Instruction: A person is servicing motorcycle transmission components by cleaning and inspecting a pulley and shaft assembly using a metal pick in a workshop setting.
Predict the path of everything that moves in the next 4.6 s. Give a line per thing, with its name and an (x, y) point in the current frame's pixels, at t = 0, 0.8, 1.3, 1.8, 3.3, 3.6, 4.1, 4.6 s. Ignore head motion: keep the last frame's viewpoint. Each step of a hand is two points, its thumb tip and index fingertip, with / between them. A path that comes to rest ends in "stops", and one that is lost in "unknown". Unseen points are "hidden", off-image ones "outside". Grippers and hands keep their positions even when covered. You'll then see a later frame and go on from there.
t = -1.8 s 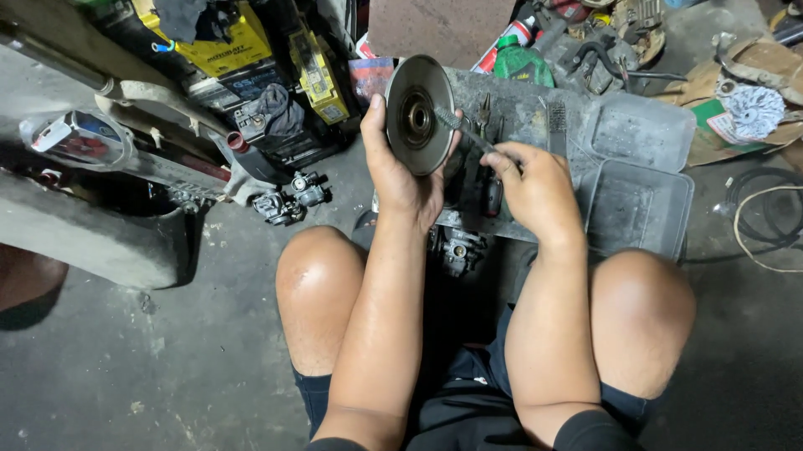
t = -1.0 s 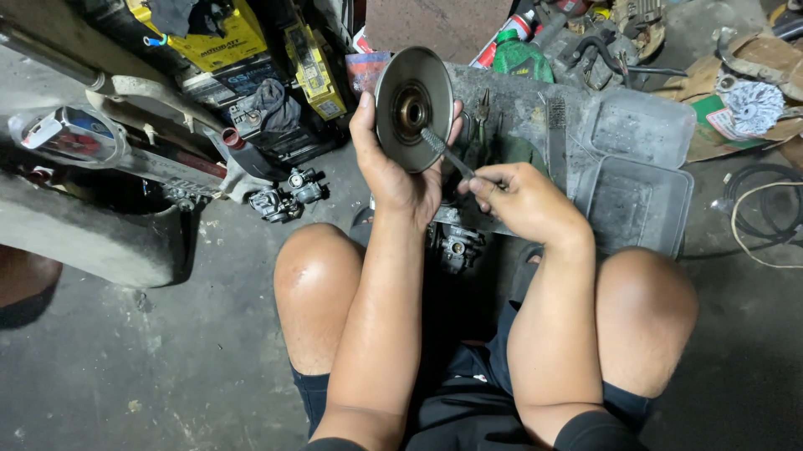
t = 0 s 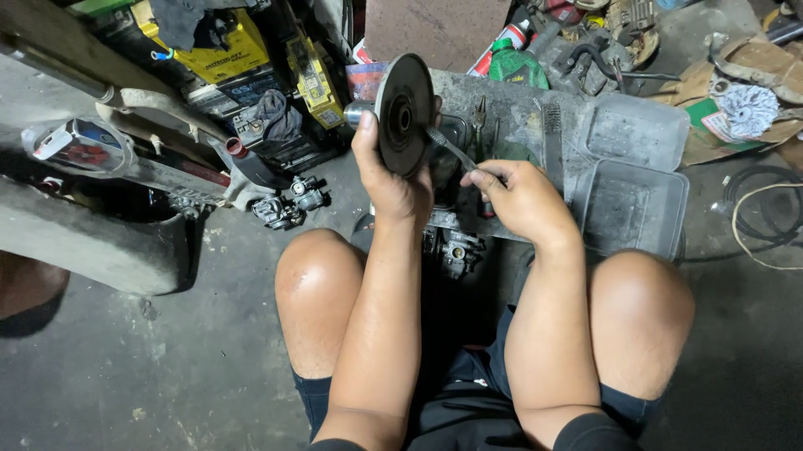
round metal pulley with shaft: (401, 115) (405, 111) (404, 114) (408, 113) (410, 115) (415, 115) stops
green-handled toothbrush: (470, 167) (456, 178) (459, 181) (463, 176) (476, 166) (455, 182) (457, 163) (477, 155)
left hand: (361, 116)/(394, 87) (382, 117)/(381, 87) (356, 114)/(397, 80) (344, 106)/(395, 78) (350, 106)/(400, 82) (354, 109)/(406, 81) stops
right hand: (474, 174)/(469, 184) (458, 187)/(456, 213) (461, 187)/(462, 218) (471, 183)/(466, 193) (483, 177)/(478, 188) (464, 187)/(455, 191) (463, 170)/(456, 177) (483, 167)/(478, 175)

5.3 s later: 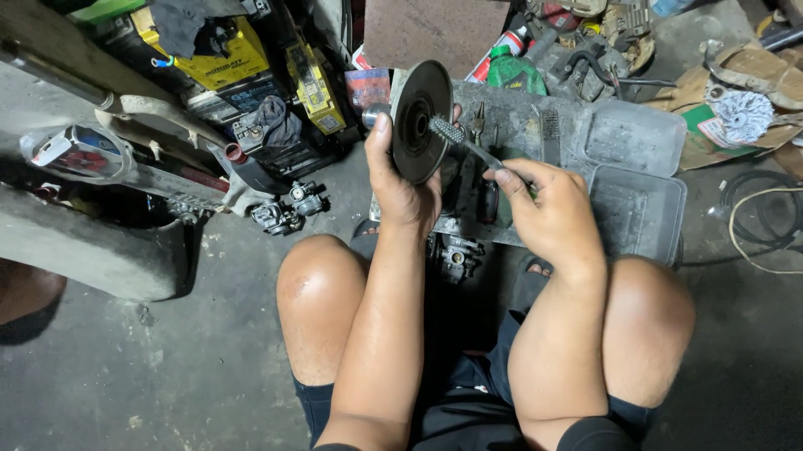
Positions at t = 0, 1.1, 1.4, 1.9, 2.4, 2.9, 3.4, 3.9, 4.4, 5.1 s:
round metal pulley with shaft: (419, 121) (418, 121) (419, 122) (419, 122) (419, 121) (418, 121) (419, 121) (421, 123) (414, 120) (401, 122)
green-handled toothbrush: (487, 159) (487, 169) (479, 171) (481, 160) (472, 172) (473, 168) (480, 164) (489, 155) (459, 192) (469, 165)
left hand: (373, 113)/(411, 85) (365, 113)/(410, 86) (365, 113)/(410, 86) (363, 113)/(408, 85) (362, 113)/(409, 85) (360, 114)/(411, 88) (364, 108)/(415, 87) (366, 108)/(412, 87) (358, 110)/(406, 88) (355, 125)/(379, 88)
right hand: (499, 175)/(495, 177) (499, 183)/(495, 186) (493, 188)/(486, 188) (493, 179)/(489, 181) (490, 185)/(483, 185) (487, 178)/(484, 179) (493, 175)/(494, 174) (500, 168)/(497, 171) (473, 204)/(468, 212) (474, 181)/(469, 193)

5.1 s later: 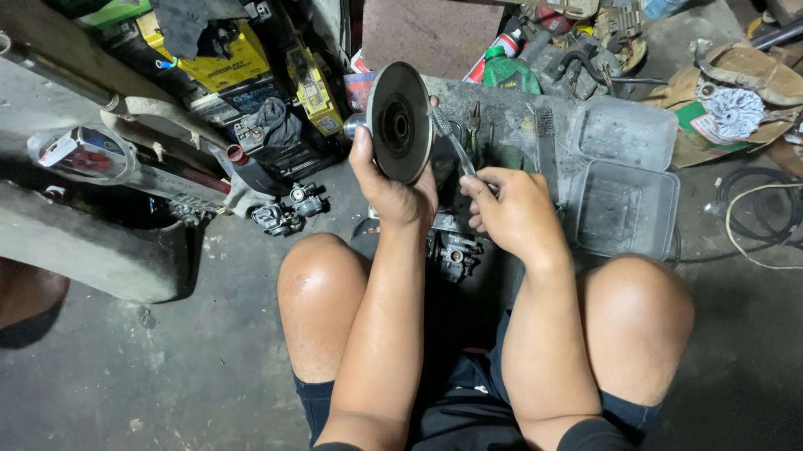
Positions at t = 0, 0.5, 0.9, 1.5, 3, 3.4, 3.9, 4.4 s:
round metal pulley with shaft: (399, 124) (400, 123) (403, 123) (406, 125) (443, 136) (423, 127) (404, 122) (409, 124)
green-handled toothbrush: (467, 167) (461, 184) (479, 158) (475, 173) (483, 149) (477, 166) (464, 184) (465, 157)
left hand: (354, 127)/(378, 91) (348, 128)/(386, 87) (349, 123)/(382, 93) (346, 120)/(395, 92) (403, 114)/(443, 112) (383, 121)/(425, 102) (363, 125)/(397, 89) (356, 123)/(399, 87)
right hand: (471, 182)/(467, 194) (465, 195)/(466, 222) (479, 171)/(478, 175) (478, 186)/(475, 184) (477, 153)/(479, 179) (474, 170)/(470, 203) (469, 192)/(471, 223) (467, 170)/(464, 193)

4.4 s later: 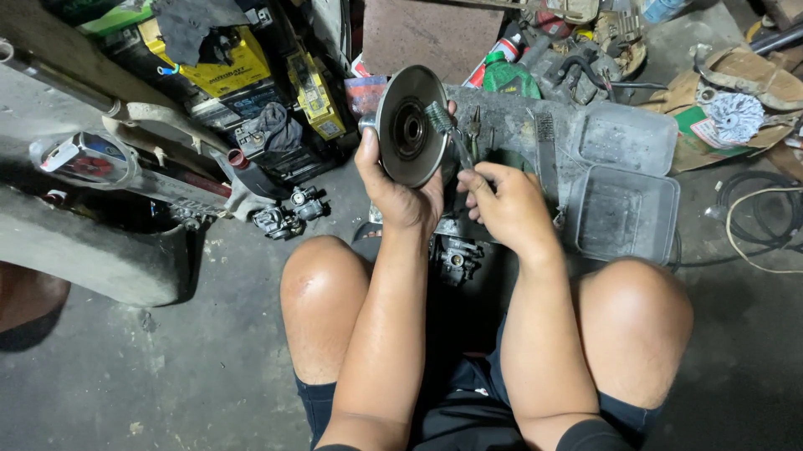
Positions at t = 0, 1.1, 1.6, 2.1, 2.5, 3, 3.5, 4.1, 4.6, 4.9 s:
green-handled toothbrush: (465, 160) (454, 197) (456, 191) (451, 188) (462, 177) (458, 173) (450, 195) (450, 190) (456, 183) (467, 175)
left hand: (358, 126)/(400, 90) (346, 125)/(390, 93) (345, 127)/(393, 93) (344, 131)/(395, 93) (346, 129)/(390, 93) (341, 137)/(381, 99) (344, 133)/(386, 102) (342, 130)/(387, 98) (343, 135)/(380, 96) (354, 135)/(378, 92)
right hand: (468, 172)/(465, 196) (457, 205)/(460, 224) (459, 198)/(472, 227) (456, 195)/(466, 222) (469, 187)/(469, 183) (461, 187)/(459, 184) (457, 209)/(453, 213) (453, 196)/(470, 227) (462, 188)/(477, 221) (470, 186)/(472, 209)

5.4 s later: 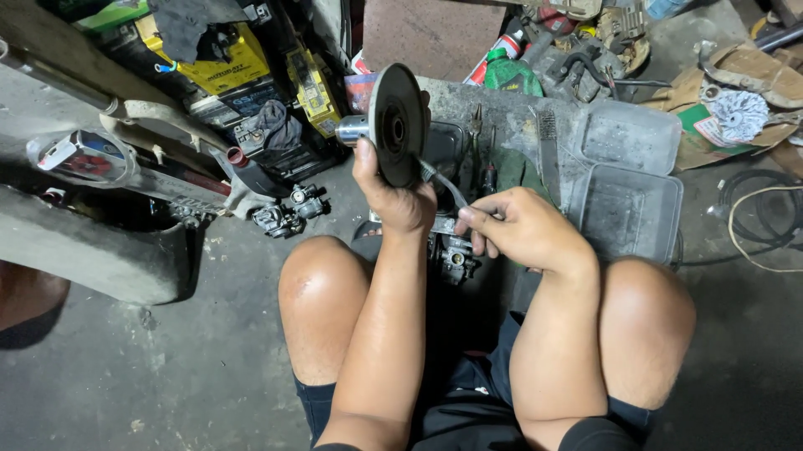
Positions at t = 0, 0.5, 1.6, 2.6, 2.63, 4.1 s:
round metal pulley with shaft: (393, 127) (399, 127) (394, 128) (394, 128) (394, 128) (415, 127)
green-handled toothbrush: (460, 203) (469, 185) (492, 172) (484, 152) (487, 154) (465, 158)
left hand: (363, 146)/(374, 99) (384, 136)/(381, 109) (375, 138)/(374, 109) (353, 132)/(374, 94) (350, 131)/(373, 93) (368, 132)/(416, 100)
right hand: (465, 211)/(470, 241) (472, 197)/(470, 225) (499, 179)/(494, 174) (496, 161)/(483, 166) (499, 159)/(484, 163) (475, 171)/(467, 174)

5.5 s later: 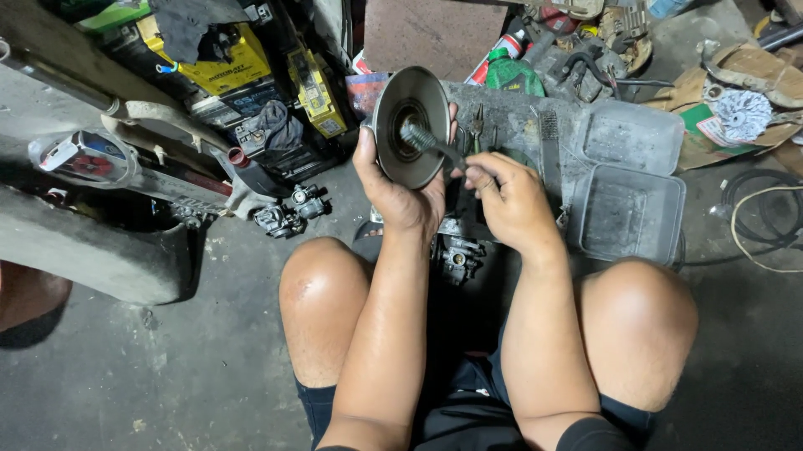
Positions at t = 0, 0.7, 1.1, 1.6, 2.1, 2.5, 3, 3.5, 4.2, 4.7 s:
round metal pulley with shaft: (410, 128) (394, 129) (393, 130) (397, 130) (398, 129) (405, 131) (398, 128) (407, 129) stops
green-handled toothbrush: (458, 162) (454, 188) (458, 184) (460, 166) (451, 196) (456, 174) (450, 203) (453, 186) (452, 170) (445, 190)
left hand: (356, 130)/(401, 99) (348, 138)/(379, 100) (357, 142)/(372, 102) (378, 141)/(381, 114) (359, 132)/(387, 94) (362, 137)/(400, 100) (353, 136)/(384, 95) (364, 138)/(399, 96) stops
right hand: (471, 166)/(459, 172) (469, 190)/(459, 199) (470, 191)/(465, 197) (469, 180)/(462, 183) (458, 203)/(454, 217) (461, 188)/(456, 199) (458, 209)/(458, 232) (458, 195)/(452, 208) (456, 179)/(453, 184) (453, 201)/(443, 214)

